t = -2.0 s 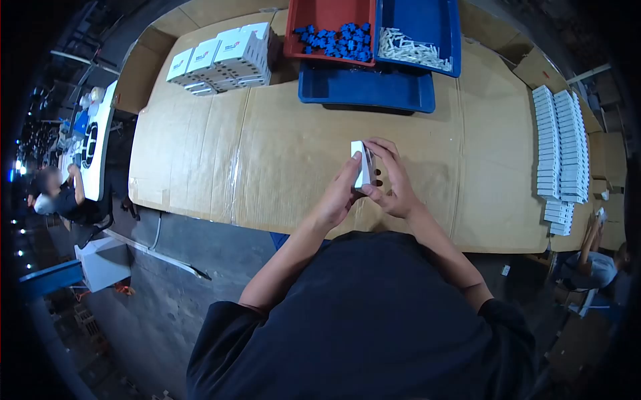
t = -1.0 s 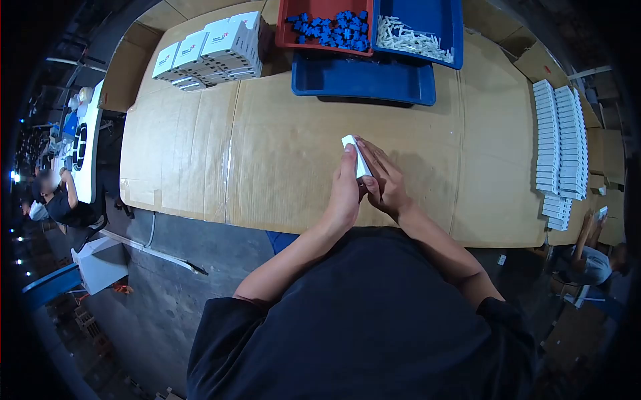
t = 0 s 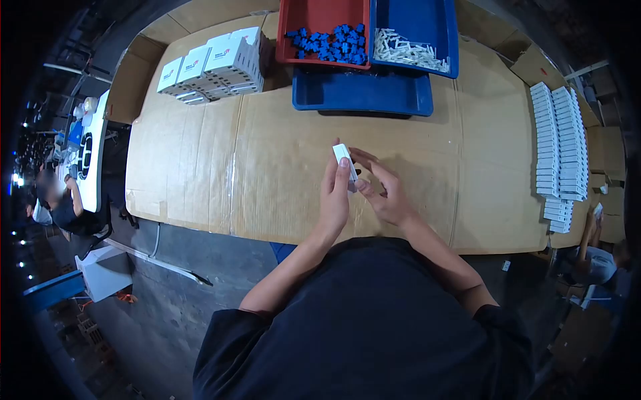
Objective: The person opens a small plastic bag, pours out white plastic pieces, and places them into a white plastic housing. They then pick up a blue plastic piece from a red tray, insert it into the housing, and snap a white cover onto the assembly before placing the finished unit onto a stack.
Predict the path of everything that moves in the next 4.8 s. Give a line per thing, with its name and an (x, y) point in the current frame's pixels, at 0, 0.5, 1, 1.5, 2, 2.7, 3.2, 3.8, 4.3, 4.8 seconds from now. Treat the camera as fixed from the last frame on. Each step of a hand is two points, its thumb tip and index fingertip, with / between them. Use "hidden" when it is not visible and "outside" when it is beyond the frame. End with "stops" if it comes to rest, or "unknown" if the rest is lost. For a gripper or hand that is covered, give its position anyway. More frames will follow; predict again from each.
white plastic housing: (344, 164) (344, 163) (346, 167) (354, 166) (352, 166) (351, 170) (351, 175) (346, 166) (357, 177) (374, 162)
white square cover: (351, 166) (352, 165) (354, 167) (362, 166) (361, 165) (359, 169) (361, 175) (357, 166) (366, 182) (383, 160)
left hand: (341, 160)/(340, 145) (348, 164)/(335, 139) (348, 170)/(337, 142) (371, 190)/(335, 139) (382, 199)/(345, 135) (358, 186)/(344, 144) (351, 190)/(345, 151) (337, 160)/(348, 141) (344, 160)/(372, 162) (373, 172)/(359, 148)
right hand: (356, 183)/(355, 154) (357, 187)/(351, 161) (360, 188)/(354, 161) (376, 156)/(354, 158) (360, 164)/(349, 150) (364, 171)/(355, 187) (367, 175)/(356, 192) (360, 203)/(369, 149) (354, 209)/(360, 159) (406, 159)/(374, 141)

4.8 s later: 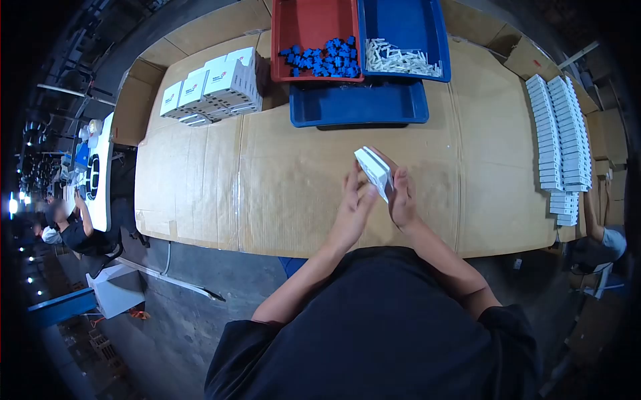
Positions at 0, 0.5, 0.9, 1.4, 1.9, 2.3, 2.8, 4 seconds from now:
white plastic housing: (372, 174) (342, 173) (336, 175) (335, 178) (339, 183) (340, 177) (345, 176) (342, 185)
white square cover: (380, 171) (349, 171) (343, 172) (343, 176) (346, 180) (346, 175) (353, 176) (350, 185)
left hand: (371, 184)/(357, 161) (337, 171)/(348, 163) (336, 172)/(347, 166) (334, 175)/(350, 175) (336, 181)/(353, 177) (351, 182)/(316, 147) (348, 176)/(344, 153) (342, 194)/(327, 152)
right hand: (401, 169)/(370, 154) (362, 194)/(356, 168) (358, 192)/(352, 172) (359, 193)/(352, 174) (363, 196)/(355, 177) (370, 172)/(362, 161) (356, 198)/(357, 163) (367, 191)/(352, 168)

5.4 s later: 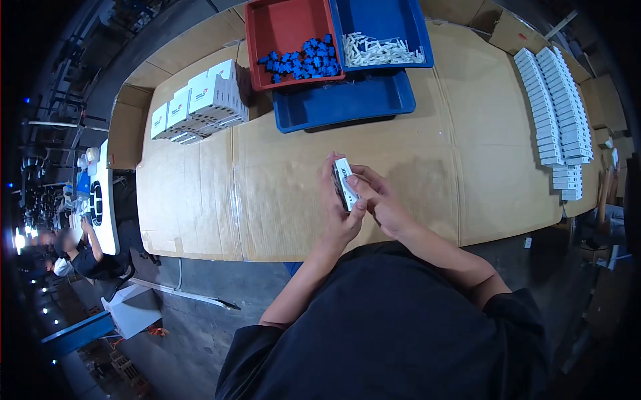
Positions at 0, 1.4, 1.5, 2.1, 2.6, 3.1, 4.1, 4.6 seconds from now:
white plastic housing: (344, 184) (330, 179) (337, 182) (347, 186) (343, 173) (336, 168) (338, 173) (339, 176)
white square cover: (352, 182) (340, 176) (348, 179) (361, 187) (350, 171) (343, 166) (343, 170) (345, 172)
left hand: (368, 200)/(328, 154) (312, 176)/(325, 156) (323, 172)/(347, 162) (338, 177)/(367, 173) (343, 171)/(331, 156) (337, 167)/(349, 164) (338, 172)/(350, 173) (337, 174)/(352, 177)
right hand: (352, 178)/(344, 170) (347, 208)/(343, 166) (349, 212)/(343, 167) (355, 216)/(354, 164) (369, 168)/(350, 152) (359, 184)/(352, 164) (357, 184)/(352, 170) (358, 187)/(353, 173)

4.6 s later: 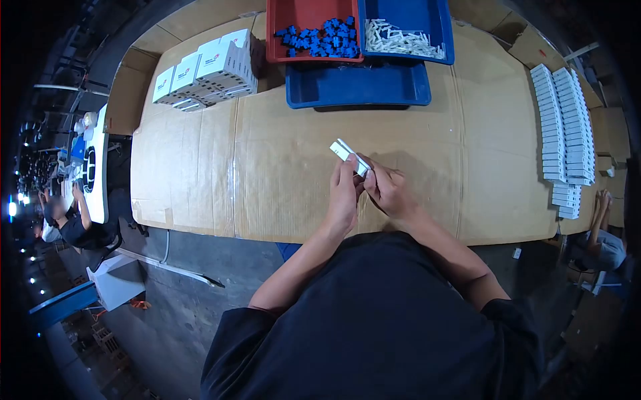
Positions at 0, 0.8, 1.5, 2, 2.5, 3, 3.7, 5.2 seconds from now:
white plastic housing: (349, 158) (361, 152) (349, 151) (342, 153) (357, 156) (359, 162) (357, 154) (350, 151)
white square cover: (355, 155) (368, 149) (358, 153) (351, 153) (363, 153) (366, 161) (367, 154) (360, 148)
left hand: (346, 155)/(361, 161) (368, 173)/(341, 125) (343, 166)/(331, 122) (343, 161)/(324, 117) (377, 174)/(349, 124) (365, 178)/(355, 136) (373, 175)/(350, 127) (347, 146)/(353, 138)
right hand: (367, 172)/(363, 157) (371, 157)/(365, 144) (364, 179)/(364, 145) (371, 163)/(357, 140) (364, 150)/(354, 142) (373, 160)/(352, 162) (376, 152)/(360, 144) (373, 171)/(368, 141)

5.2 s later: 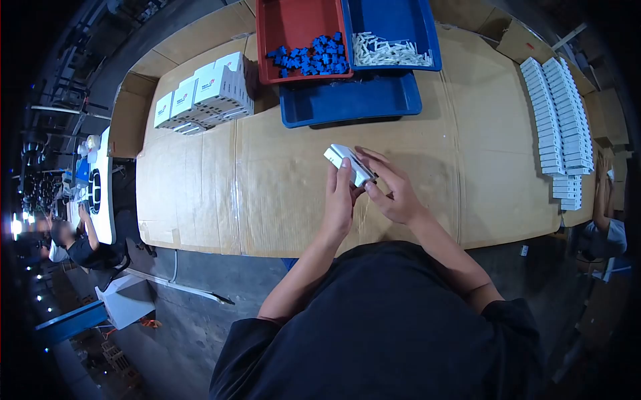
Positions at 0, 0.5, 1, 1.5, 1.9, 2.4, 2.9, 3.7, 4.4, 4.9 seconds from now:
white plastic housing: (345, 166) (344, 166) (339, 166) (354, 166) (332, 167) (331, 176) (345, 174) (338, 177) (352, 198) (344, 177)
white square cover: (354, 163) (351, 163) (347, 163) (361, 165) (340, 168) (340, 174) (352, 172) (347, 176) (365, 200) (391, 154)
left hand: (341, 162)/(347, 153) (340, 161)/(356, 161) (343, 165)/(331, 145) (361, 179)/(330, 141) (322, 173)/(322, 146) (328, 184)/(317, 152) (362, 195)/(326, 149) (340, 187)/(330, 155) (339, 177)/(371, 178) (319, 170)/(336, 156)
right hand: (367, 184)/(361, 156) (367, 179)/(362, 161) (367, 179)/(356, 160) (363, 170)/(358, 157) (345, 192)/(345, 164) (353, 193)/(346, 170) (349, 169)/(344, 164) (347, 173)/(335, 181) (359, 223)/(352, 178) (378, 163)/(393, 133)

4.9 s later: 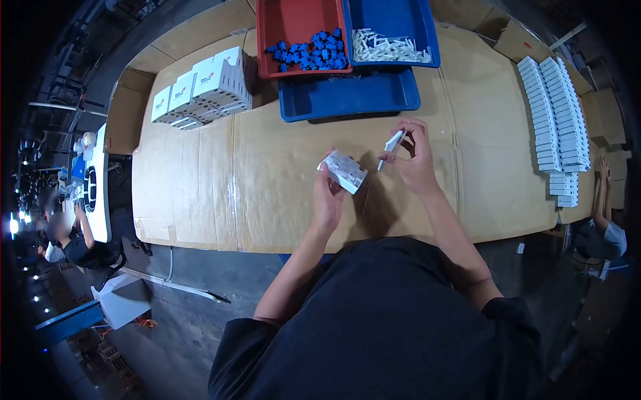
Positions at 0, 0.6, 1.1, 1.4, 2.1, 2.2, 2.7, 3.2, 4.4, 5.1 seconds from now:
white plastic housing: (344, 171) (348, 195) (343, 177) (343, 178) (351, 179) stops
white square cover: (392, 147) (388, 188) (382, 168) stops
left hand: (318, 163)/(335, 150) (347, 220)/(346, 197) (350, 208)/(339, 183) (345, 206)/(336, 185) (337, 156)/(343, 151) (347, 153)/(352, 152) (349, 154)/(355, 156) (339, 152)/(340, 152) (355, 166)/(352, 164) (346, 155)/(353, 157)
right hand: (378, 156)/(393, 127) (385, 214)/(387, 196) (309, 123)/(316, 105) (284, 109)/(303, 91) (366, 148)/(357, 127) (366, 158)/(357, 134) (368, 160)/(363, 138) (368, 161)/(363, 162) (366, 167)/(364, 164) (366, 164)/(362, 151)

